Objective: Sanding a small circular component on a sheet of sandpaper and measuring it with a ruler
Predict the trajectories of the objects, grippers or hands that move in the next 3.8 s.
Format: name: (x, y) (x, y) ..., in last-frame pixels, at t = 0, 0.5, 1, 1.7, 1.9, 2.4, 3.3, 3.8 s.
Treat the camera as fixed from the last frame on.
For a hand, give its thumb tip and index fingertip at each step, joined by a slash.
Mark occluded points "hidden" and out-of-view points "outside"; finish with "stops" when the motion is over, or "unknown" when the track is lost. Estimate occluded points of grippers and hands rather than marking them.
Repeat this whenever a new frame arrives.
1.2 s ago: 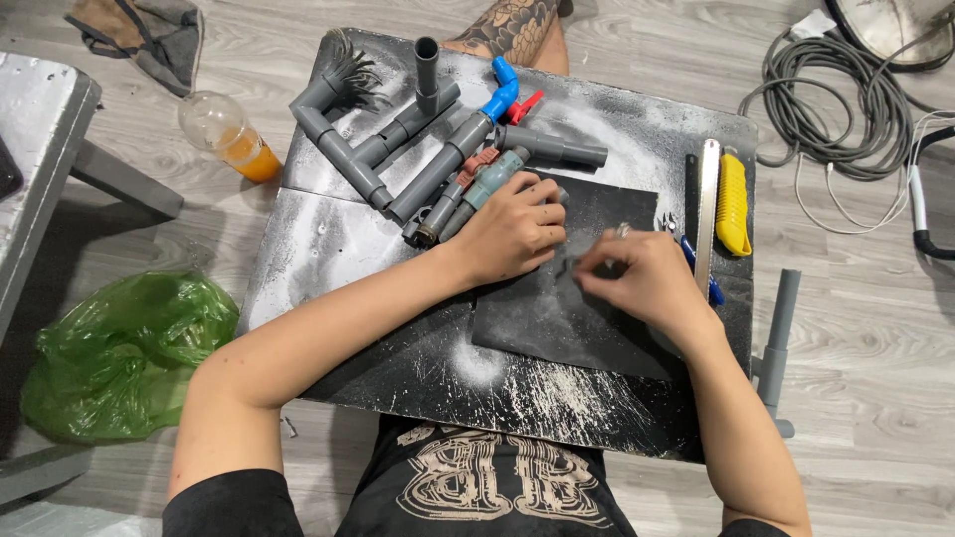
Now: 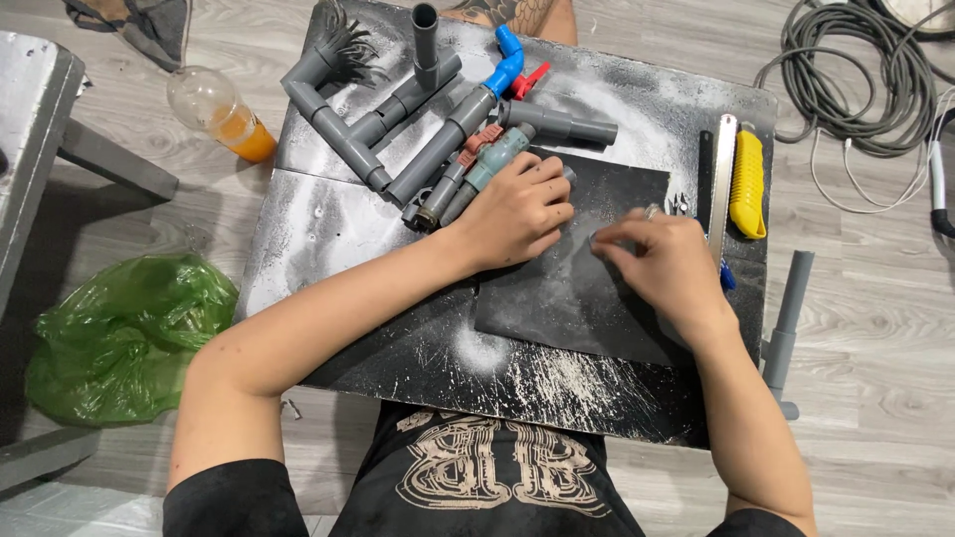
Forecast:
small gray plastic ring: (594, 245) (586, 251) (576, 239) (566, 252) (576, 251) (558, 281) (563, 292) (575, 266)
right hand: (599, 244)/(594, 240) (591, 261)/(589, 244) (595, 258)/(599, 255) (568, 261)/(570, 257) (581, 252)/(585, 252) (558, 293)/(565, 284) (567, 294)/(567, 292) (576, 264)/(577, 266)

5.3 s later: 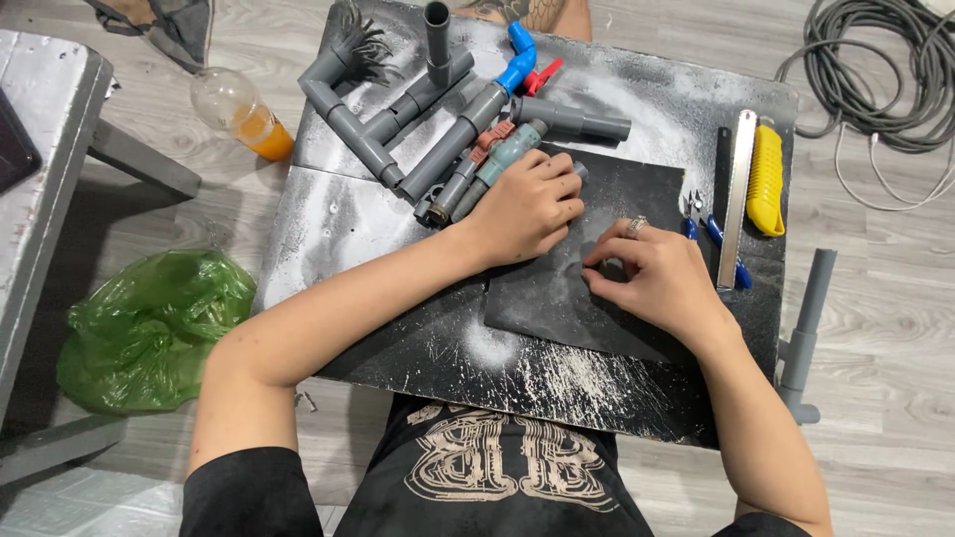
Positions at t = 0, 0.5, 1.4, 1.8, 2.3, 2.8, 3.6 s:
small gray plastic ring: (585, 270) (586, 269) (586, 270) (584, 247) (588, 279) (582, 261) (598, 247)
right hand: (590, 276)/(596, 268) (587, 275)/(594, 267) (585, 277)/(593, 267) (583, 257)/(591, 256) (590, 287)/(603, 282) (582, 261)/(594, 263) (616, 254)/(614, 245)

